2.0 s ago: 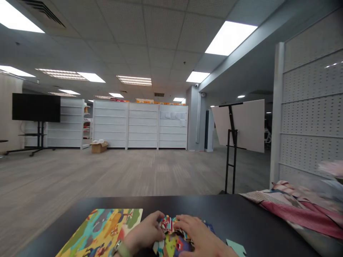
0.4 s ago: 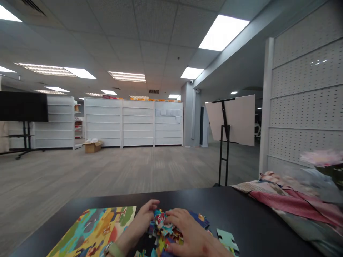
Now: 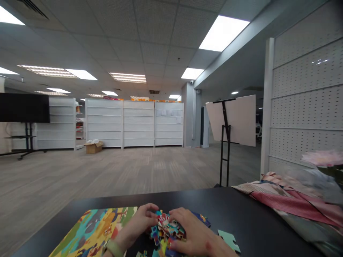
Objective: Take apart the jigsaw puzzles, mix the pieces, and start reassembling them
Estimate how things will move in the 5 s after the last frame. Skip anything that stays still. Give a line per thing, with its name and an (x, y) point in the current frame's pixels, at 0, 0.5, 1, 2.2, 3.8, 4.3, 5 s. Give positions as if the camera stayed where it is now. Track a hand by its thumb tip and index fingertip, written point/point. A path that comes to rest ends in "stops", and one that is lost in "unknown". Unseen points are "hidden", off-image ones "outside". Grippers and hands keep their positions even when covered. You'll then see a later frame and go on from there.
multicolored blue and purple jigsaw pieces: (168, 231) (167, 232) (167, 233) (165, 233) (179, 245) (189, 253) outside
left hand: (157, 222)/(157, 211) (154, 222)/(160, 209) (154, 231)/(162, 219) (155, 214)/(158, 209) (150, 206)/(154, 209) outside outside
right hand: (175, 252)/(168, 224) (175, 247)/(170, 228) (174, 245)/(174, 232) (173, 250)/(171, 235) outside unknown

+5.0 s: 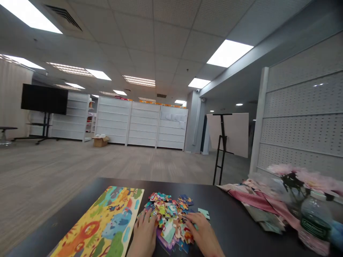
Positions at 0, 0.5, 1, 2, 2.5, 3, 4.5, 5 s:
multicolored blue and purple jigsaw pieces: (170, 218) (175, 219) (175, 221) (173, 222) (178, 221) (176, 218) stops
left hand: (156, 230)/(160, 219) (161, 239)/(161, 231) outside/(192, 251) outside/(165, 223) (152, 225)/(157, 213) outside/(187, 248) outside/(189, 245) (182, 252)/(184, 244)
right hand: (189, 224)/(185, 219) outside/(186, 247) unknown

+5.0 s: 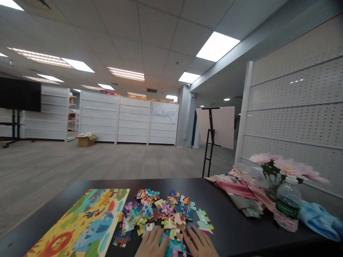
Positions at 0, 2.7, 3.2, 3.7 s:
multicolored blue and purple jigsaw pieces: (161, 215) hidden (157, 211) (154, 211)

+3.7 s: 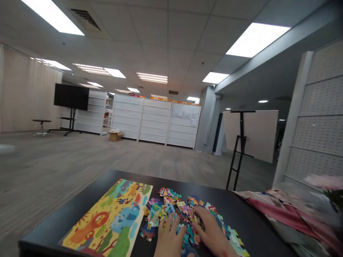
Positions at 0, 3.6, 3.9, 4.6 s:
multicolored blue and purple jigsaw pieces: (180, 216) (181, 208) stops
yellow animal jigsaw puzzle: (115, 213) (123, 210) (124, 209) (122, 217)
left hand: (191, 254)/(186, 228) (107, 216)/(112, 212) (104, 223)/(118, 213) (114, 242)/(117, 222)
right hand: (195, 221)/(193, 209) (128, 213)/(118, 214) unknown

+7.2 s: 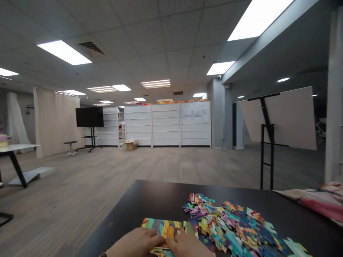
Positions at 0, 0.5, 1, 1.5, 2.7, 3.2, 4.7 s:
multicolored blue and purple jigsaw pieces: (233, 227) (233, 227) (233, 227) (233, 227) (258, 234) (245, 233) (221, 210)
yellow animal jigsaw puzzle: (167, 234) (163, 235) (164, 231) (166, 223) (179, 232) (209, 241) (208, 226)
left hand: (155, 254)/(166, 245) (158, 254)/(162, 229) (163, 255)/(164, 221) (162, 235)/(167, 210) (172, 239)/(167, 212) outside/(208, 221) (200, 256)/(201, 231)
right hand: (175, 248)/(168, 245) (169, 245)/(164, 232) (172, 249)/(171, 216) (173, 251)/(168, 207) (198, 216)/(194, 202) outside/(244, 229) (246, 243)/(236, 212)

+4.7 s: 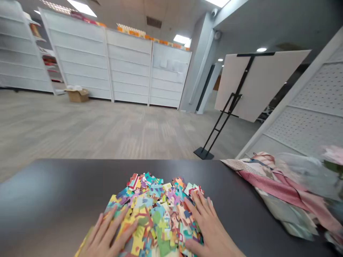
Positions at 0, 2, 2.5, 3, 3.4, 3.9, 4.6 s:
multicolored blue and purple jigsaw pieces: (166, 203) (175, 195) (172, 195) (174, 194) (171, 192) (172, 200) (174, 202)
yellow animal jigsaw puzzle: (142, 230) (174, 233) (165, 233) (178, 230) (175, 228) (188, 232) (169, 244)
left hand: (127, 253)/(136, 223) (160, 234)/(170, 193) (149, 233)/(157, 195) outside/(179, 246) outside/(171, 236) unknown

